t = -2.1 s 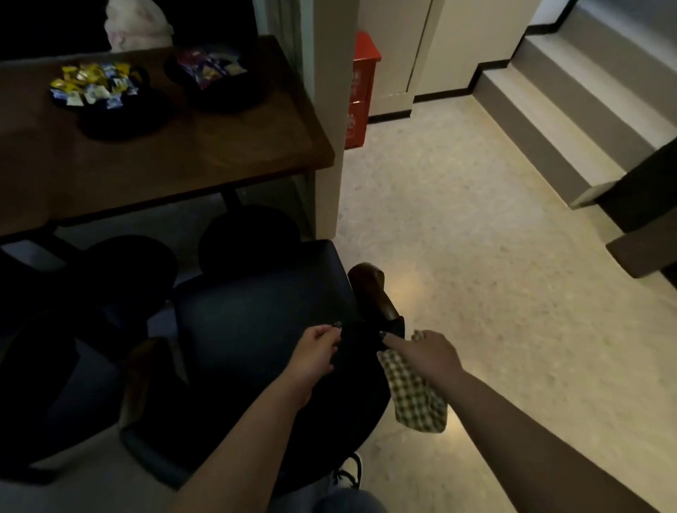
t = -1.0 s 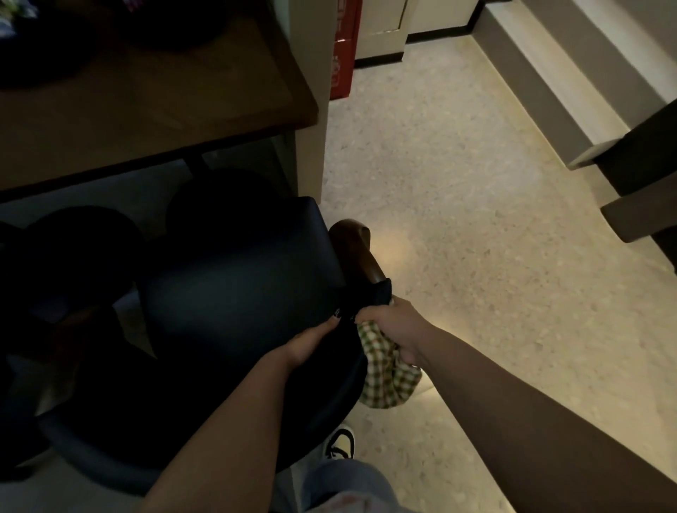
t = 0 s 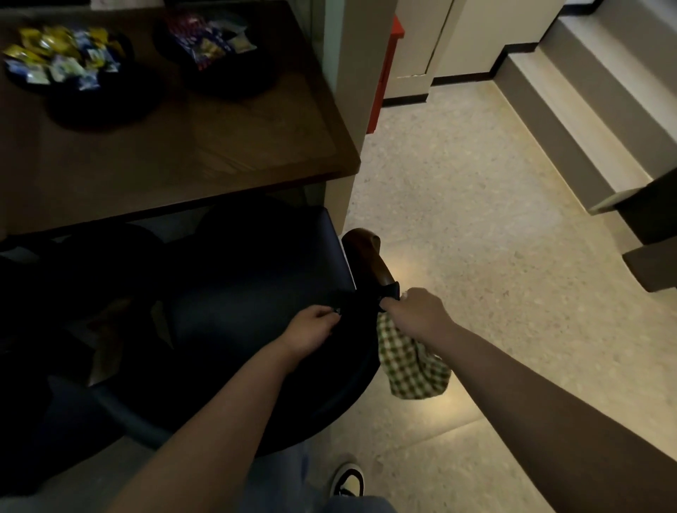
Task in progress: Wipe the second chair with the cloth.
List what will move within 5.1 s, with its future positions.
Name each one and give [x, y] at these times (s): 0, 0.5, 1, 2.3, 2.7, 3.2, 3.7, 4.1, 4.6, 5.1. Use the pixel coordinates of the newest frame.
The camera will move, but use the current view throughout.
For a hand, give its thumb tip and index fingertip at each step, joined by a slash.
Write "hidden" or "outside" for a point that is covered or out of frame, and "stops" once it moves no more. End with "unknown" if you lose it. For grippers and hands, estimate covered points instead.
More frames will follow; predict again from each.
green and white checkered cloth: [410, 362] [401, 365] hidden hidden hidden hidden outside outside [25, 332] [36, 322]
left hand: [339, 314]/[339, 314] [380, 397]/[387, 365] unknown
right hand: [378, 296]/[393, 312] [412, 252]/[389, 269] unknown

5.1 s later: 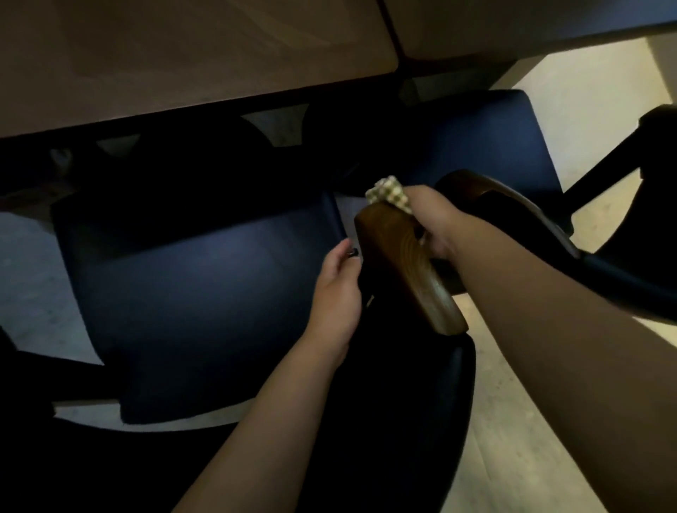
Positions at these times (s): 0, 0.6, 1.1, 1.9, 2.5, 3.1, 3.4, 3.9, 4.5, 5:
green and white checkered cloth: [389, 195] [414, 254] [438, 294] [413, 389] [371, 504] outside outside outside outside outside
left hand: [353, 256]/[357, 237] [378, 252]/[364, 236] [396, 331]/[394, 306] outside/[361, 479] outside outside outside outside outside outside
right hand: [387, 197]/[375, 212] [414, 260]/[402, 271] [451, 312]/[435, 268] [427, 376]/[439, 404] [386, 503]/outside outside outside outside outside outside

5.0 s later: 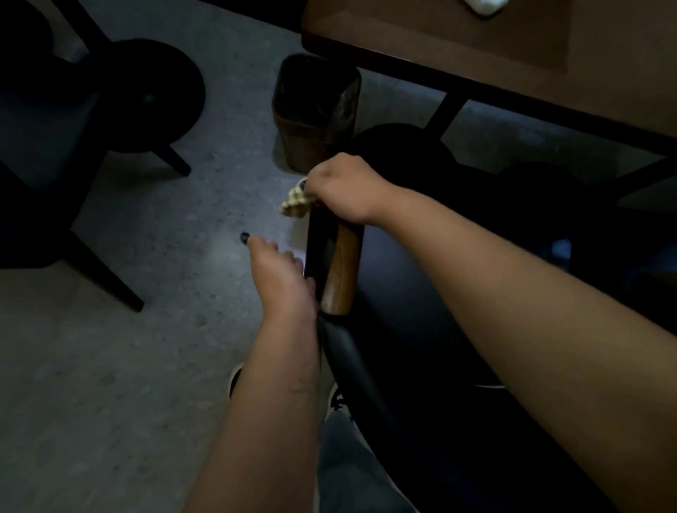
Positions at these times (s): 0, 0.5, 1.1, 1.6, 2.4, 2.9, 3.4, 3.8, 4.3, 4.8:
green and white checkered cloth: [298, 199] [353, 205] [372, 263] [370, 277] [368, 303] [368, 298] [369, 295] [437, 397] [476, 430] [537, 462]
left hand: [258, 233]/[276, 242] [239, 189]/[277, 196] [357, 190]/[344, 172] [359, 193]/[348, 177] [354, 263]/[339, 233] [346, 265]/[337, 266] [344, 265]/[343, 263] [342, 262]/[341, 255] [331, 288]/[321, 282] [377, 314]/[297, 282]
right hand: [307, 185]/[321, 202] [299, 270]/[313, 267] [378, 270]/[369, 291] [359, 252]/[351, 270] [378, 307]/[355, 283] [384, 309]/[372, 318] [384, 301]/[364, 304] [466, 411]/[442, 407] [517, 460]/[493, 455] [575, 483]/[546, 467]

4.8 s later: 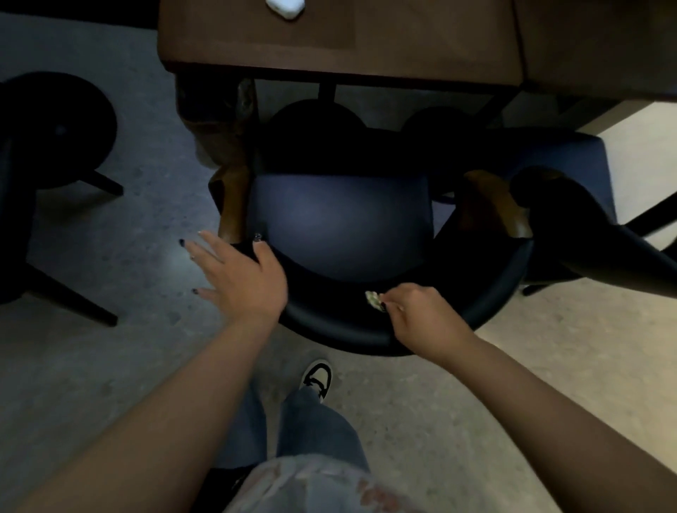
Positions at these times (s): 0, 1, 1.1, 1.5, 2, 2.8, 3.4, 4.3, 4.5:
green and white checkered cloth: [374, 300] [428, 254] [414, 264] [416, 261] [431, 254] [364, 282] [377, 305] [341, 287] [341, 301]
left hand: [254, 239]/[199, 234] [302, 242]/[285, 226] [302, 241]/[285, 228] [300, 239]/[284, 232] [298, 239]/[284, 234] [297, 235]/[286, 232] [293, 237]/[286, 233] stops
right hand: [391, 302]/[383, 303] [427, 250]/[433, 247] [419, 259]/[424, 263] [427, 259]/[429, 264] [444, 252]/[446, 259] [371, 274]/[375, 274] [396, 308]/[376, 297] [356, 287]/[339, 284] [362, 312]/[338, 302]

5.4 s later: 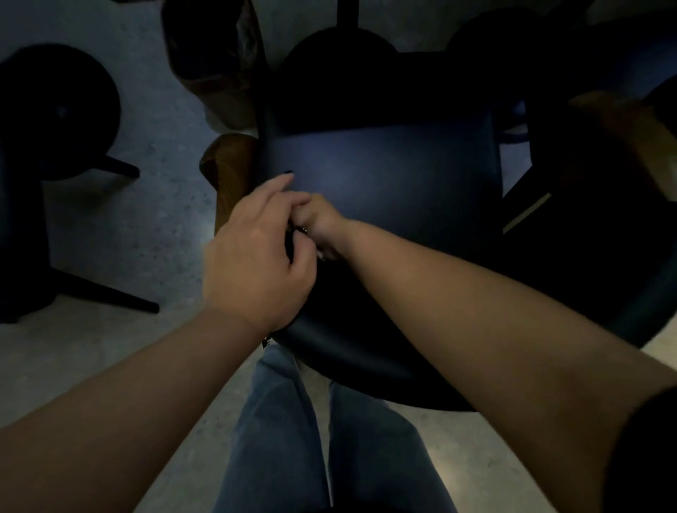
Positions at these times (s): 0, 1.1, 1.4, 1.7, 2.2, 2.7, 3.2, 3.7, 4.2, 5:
green and white checkered cloth: [318, 252] [334, 262] [336, 260] [336, 304] [326, 303] [325, 304] [306, 395] [273, 307] [289, 268] [302, 305]
left hand: [298, 230]/[303, 194] [291, 219]/[305, 190] [293, 219]/[309, 196] [301, 217]/[313, 195] [317, 231]/[319, 217] [313, 236]/[316, 219] [242, 215]/[260, 221] [225, 222]/[248, 257] [228, 211]/[246, 234] [217, 201]/[243, 237]
right hand: [284, 217]/[277, 225] [357, 276]/[330, 262] [342, 264]/[346, 268] [352, 317]/[325, 292] [342, 308]/[335, 303] [343, 306]/[330, 307] [287, 395]/[283, 372] [243, 309]/[227, 283] [269, 284]/[270, 258] [286, 305]/[268, 292]

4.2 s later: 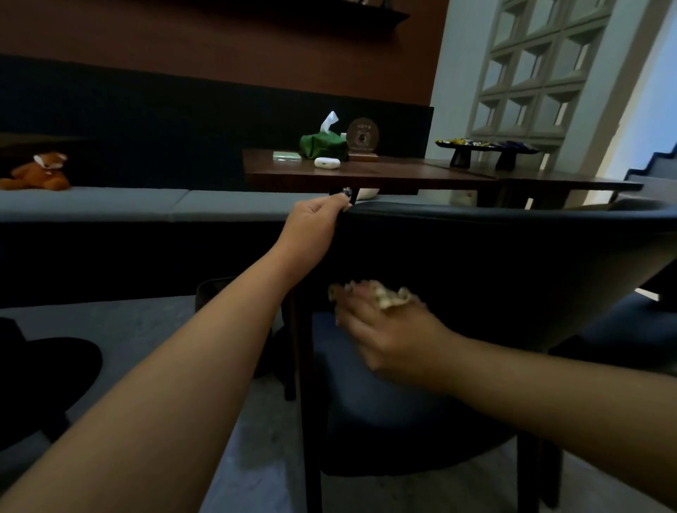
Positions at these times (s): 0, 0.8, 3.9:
green and white checkered cloth: [379, 296] [421, 268] [583, 307]
left hand: [348, 195]/[356, 220] [334, 198]/[354, 222] unknown
right hand: [358, 324]/[350, 309] [399, 292]/[381, 268] [581, 280]/[573, 279]

